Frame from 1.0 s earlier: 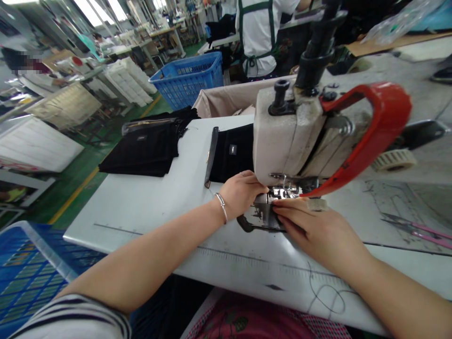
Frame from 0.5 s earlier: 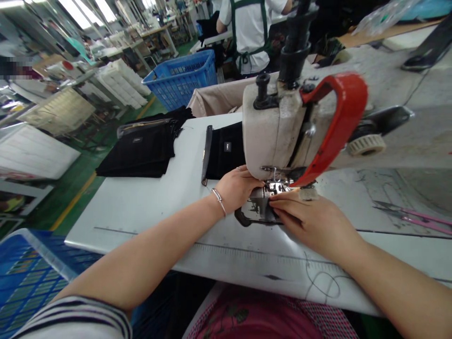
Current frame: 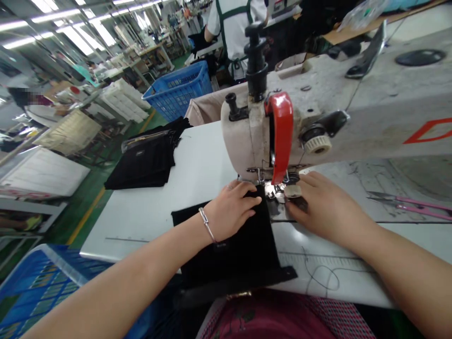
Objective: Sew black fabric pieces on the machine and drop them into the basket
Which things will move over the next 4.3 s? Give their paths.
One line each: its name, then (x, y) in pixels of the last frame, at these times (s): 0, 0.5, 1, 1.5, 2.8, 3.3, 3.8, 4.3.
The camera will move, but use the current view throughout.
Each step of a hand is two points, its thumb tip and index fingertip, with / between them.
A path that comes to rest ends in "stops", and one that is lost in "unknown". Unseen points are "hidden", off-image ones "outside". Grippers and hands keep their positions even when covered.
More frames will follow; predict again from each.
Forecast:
black zippered fabric pouch with small label: (230, 247) (238, 251) (230, 229) (226, 226) (220, 167) (217, 180) (216, 176) (215, 175)
left hand: (255, 212)/(264, 202) (253, 211)/(266, 198) (279, 284)/(281, 244) (284, 272)/(282, 246) (252, 199)/(258, 197) (261, 200)/(264, 202) (261, 192)/(262, 193) (259, 192)/(261, 191)
right hand: (290, 200)/(288, 198) (285, 218)/(269, 213) (299, 251)/(316, 265) (292, 229)/(273, 227) (285, 196)/(296, 204) (279, 207)/(272, 205) (283, 201)/(271, 193) (283, 201)/(269, 193)

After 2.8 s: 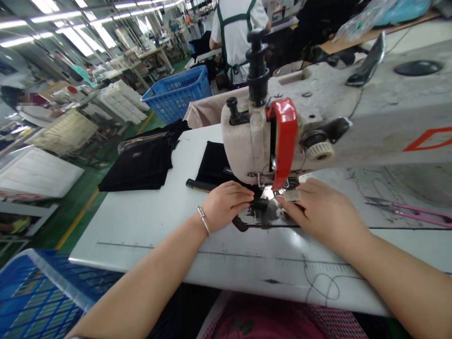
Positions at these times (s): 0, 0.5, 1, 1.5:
black zippered fabric pouch with small label: (218, 171) (216, 185) (215, 180) (213, 179)
left hand: (251, 204)/(257, 202) (259, 205)/(263, 207) (259, 197)/(261, 197) (258, 196)/(260, 196)
right hand: (283, 201)/(294, 209) (278, 212)/(271, 210) (281, 207)/(270, 198) (281, 206)/(267, 198)

